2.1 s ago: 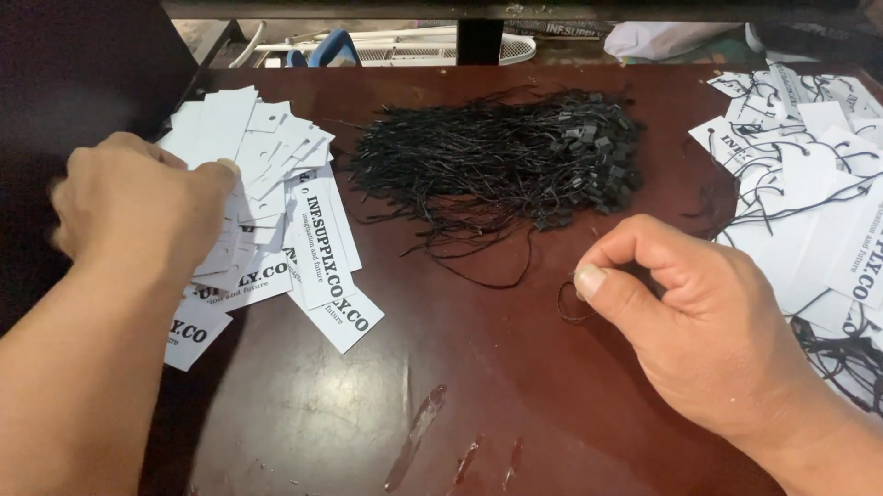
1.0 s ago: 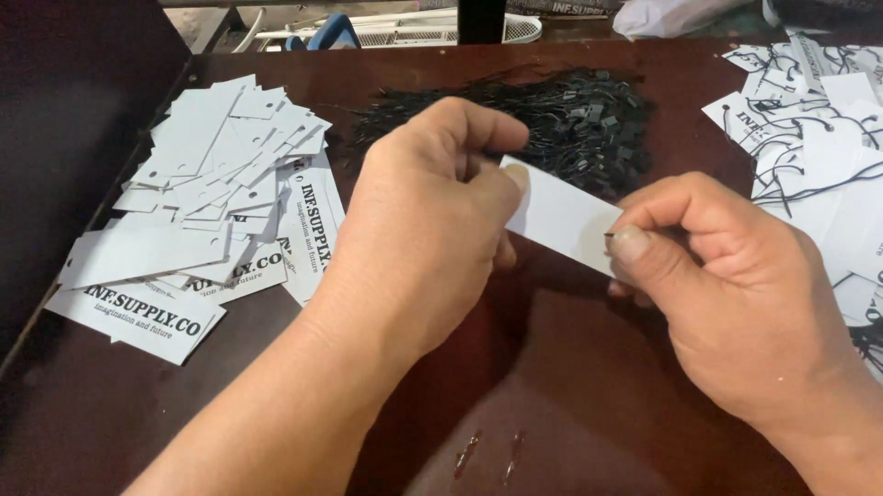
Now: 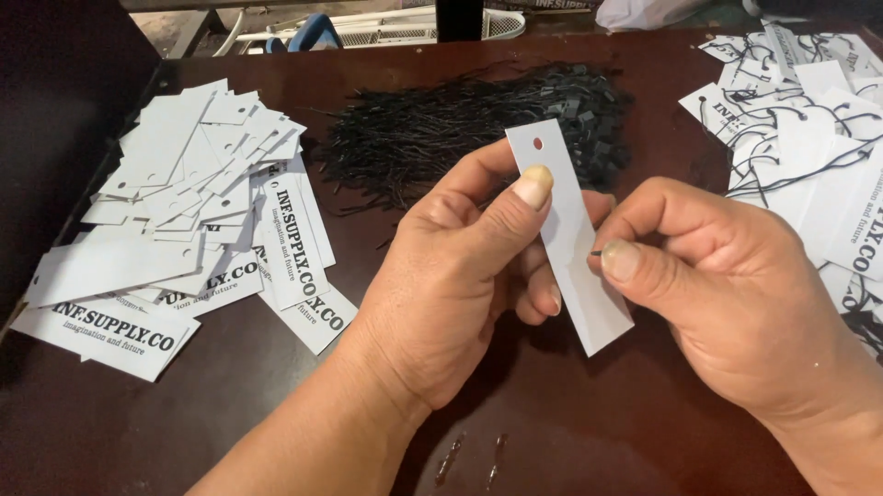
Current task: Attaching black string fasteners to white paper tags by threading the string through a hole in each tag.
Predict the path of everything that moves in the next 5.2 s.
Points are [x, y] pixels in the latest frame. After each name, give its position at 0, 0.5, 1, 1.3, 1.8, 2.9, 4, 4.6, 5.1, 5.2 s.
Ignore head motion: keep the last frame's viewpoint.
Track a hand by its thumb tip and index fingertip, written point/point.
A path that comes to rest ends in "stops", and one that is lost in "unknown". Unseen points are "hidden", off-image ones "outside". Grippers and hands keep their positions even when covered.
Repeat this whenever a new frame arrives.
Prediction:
white printed paper tag: [568, 237] [582, 291] [581, 313] [586, 321] [589, 332] [632, 329] [814, 157] outside [843, 217] [843, 217]
black string fastener: [596, 255] [619, 209] [607, 220] [604, 224] [593, 235] [580, 246] [792, 181] [846, 156] [779, 191] [779, 191]
left hand: [540, 173]/[563, 152] [604, 218]/[629, 199] [600, 250]/[614, 211] [601, 248]/[609, 222] [579, 239]/[599, 239] [553, 234]/[549, 262] [635, 338]/[609, 348] [584, 277]/[578, 294] [419, 174]/[418, 174] [384, 161]/[380, 152]
right hand: [608, 251]/[607, 276] [629, 203]/[630, 221] [626, 222]/[618, 246] [624, 233]/[615, 255] [613, 240]/[608, 266] [608, 250]/[591, 268] [818, 182]/[834, 127] outside outside [849, 141]/[864, 82]

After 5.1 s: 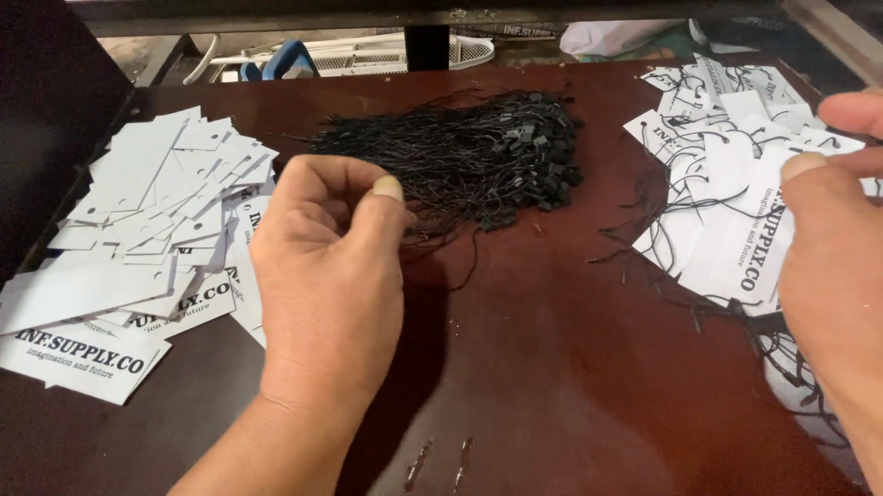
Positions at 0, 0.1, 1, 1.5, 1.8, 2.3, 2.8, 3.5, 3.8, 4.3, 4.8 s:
black string fastener: hidden hidden [479, 236] [482, 231] [487, 232] [494, 245] [498, 247] [506, 262] [504, 259] [513, 249] [527, 230]
left hand: [386, 192]/[386, 193] [354, 181]/[350, 172] [467, 272]/[462, 281] [450, 260]/[429, 285] [445, 259]/[426, 283] [444, 255]/[420, 278] [460, 255]/[466, 255] [483, 269]/[493, 256] [481, 271]/[491, 257] [483, 270]/[493, 238] [477, 244]/[468, 252]
right hand: [799, 170]/[801, 115] [756, 160]/[765, 111] [519, 271]/[505, 218] [522, 271]/[519, 220] [532, 260]/[526, 233] [541, 251]/[557, 267] [544, 252]/[554, 267] [537, 255]/[549, 269] [538, 260]/[532, 249] [548, 252]/[559, 257] [599, 225]/[596, 211]

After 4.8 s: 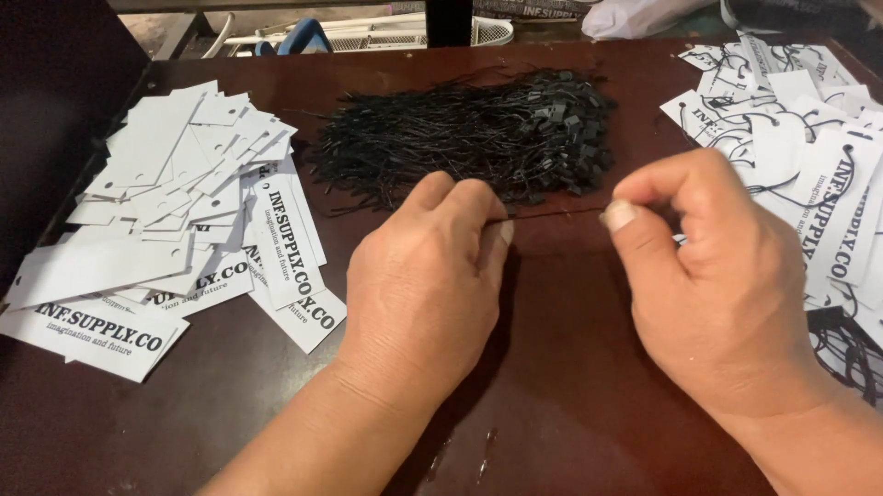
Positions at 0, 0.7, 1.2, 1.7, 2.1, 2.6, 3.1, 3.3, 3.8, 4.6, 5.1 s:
black string fastener: [555, 214] [520, 231] [545, 200] [544, 194] [538, 221] [552, 256] [540, 244] [531, 259] stops
left hand: [501, 228]/[491, 236] [500, 228]/[501, 239] [475, 208]/[474, 215] [445, 196]/[462, 188] [490, 227]/[504, 196] [537, 250]/[551, 188] [536, 247]/[550, 203] [457, 184]/[468, 169] [394, 161]/[401, 155] [149, 158]/[126, 179] [155, 159]/[131, 187]
right hand: [633, 209]/[630, 194] [536, 259]/[530, 233] [622, 205]/[595, 225] [646, 204]/[611, 220] [593, 228]/[581, 205] [545, 273]/[549, 265] [547, 277]/[550, 281] [553, 265]/[556, 273] [552, 265]/[559, 275] [553, 268]/[554, 275] [558, 263]/[558, 274]

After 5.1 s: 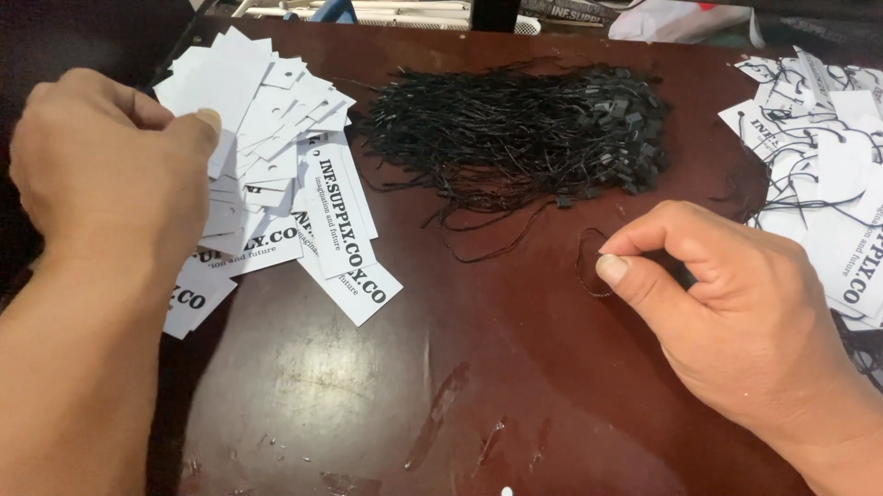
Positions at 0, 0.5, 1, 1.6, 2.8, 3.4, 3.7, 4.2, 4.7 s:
black string fastener: [585, 259] [584, 259] [584, 258] [582, 258] [664, 228] [659, 212] [633, 245] [647, 215] [666, 207]
white printed paper tag: [226, 102] [229, 82] [241, 78] [208, 65] [568, 184] [634, 208] [668, 224] [680, 292] [675, 277]
left hand: [202, 117]/[177, 143] [182, 114]/[174, 92] [183, 108]/[177, 110] [175, 76]/[168, 113] [465, 216]/[506, 170] [571, 187]/[547, 160] [557, 199]/[564, 189] [614, 235]/[650, 237] [675, 213]/[678, 209]
right hand: [618, 262]/[615, 274] [618, 258]/[618, 268] [621, 260]/[624, 271] [620, 258]/[622, 268] [676, 204]/[677, 205] [662, 213]/[668, 228] [646, 244]/[644, 263] [660, 223]/[649, 232] [683, 224]/[670, 235]

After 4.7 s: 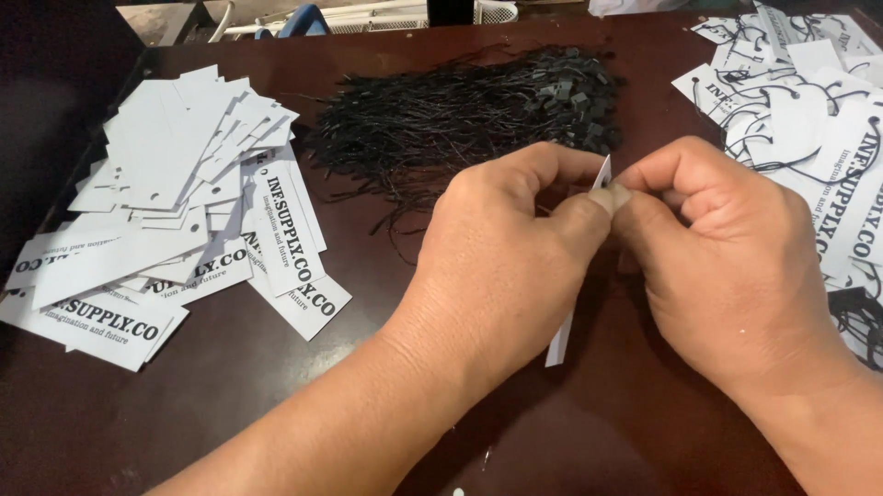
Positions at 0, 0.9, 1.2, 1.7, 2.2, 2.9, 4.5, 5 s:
black string fastener: [613, 189] [581, 208] [560, 207] [566, 170] [591, 197] [719, 158] [760, 171] hidden
white printed paper tag: [577, 269] [620, 314] [621, 307] [625, 246] [658, 230] [733, 190] hidden hidden
left hand: [602, 198]/[617, 191] [567, 213]/[558, 239] [547, 222]/[553, 238] [509, 171]/[511, 187] [552, 202]/[541, 223] [602, 262]/[596, 282] [594, 264]/[595, 284] [511, 194]/[526, 214]
right hand: [630, 205]/[619, 217] [593, 212]/[587, 231] [596, 234]/[568, 239] [632, 195]/[612, 196] [665, 171]/[678, 151] [742, 193]/[750, 156] unknown

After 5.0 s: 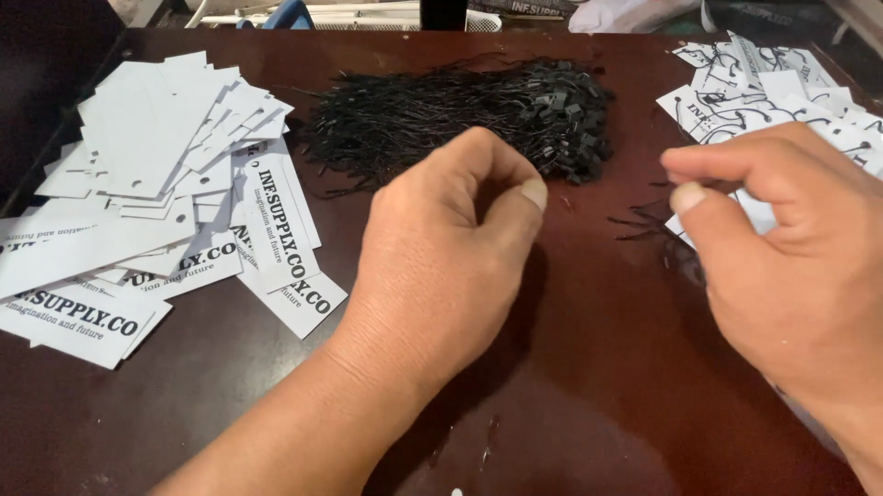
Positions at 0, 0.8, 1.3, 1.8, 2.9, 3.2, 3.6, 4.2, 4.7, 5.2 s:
black string fastener: hidden [484, 203] [487, 206] [517, 236] [561, 231] [564, 213] [563, 233] [553, 179] [540, 180] [595, 237]
left hand: [519, 193]/[532, 213] [466, 157]/[475, 177] [450, 143]/[456, 176] [485, 183]/[485, 207] [535, 247]/[507, 256] [511, 211]/[503, 217] [552, 239]/[533, 243] [462, 171]/[464, 183] [468, 170]/[481, 153] [584, 209]/[536, 265]
right hand: [695, 184]/[674, 163] [542, 251]/[538, 190] [521, 265]/[517, 197] [559, 241]/[566, 238] [605, 216]/[601, 205] [654, 220]/[607, 214] [549, 246]/[557, 245] [638, 190]/[626, 206] [625, 207]/[610, 199] [563, 243]/[590, 216]

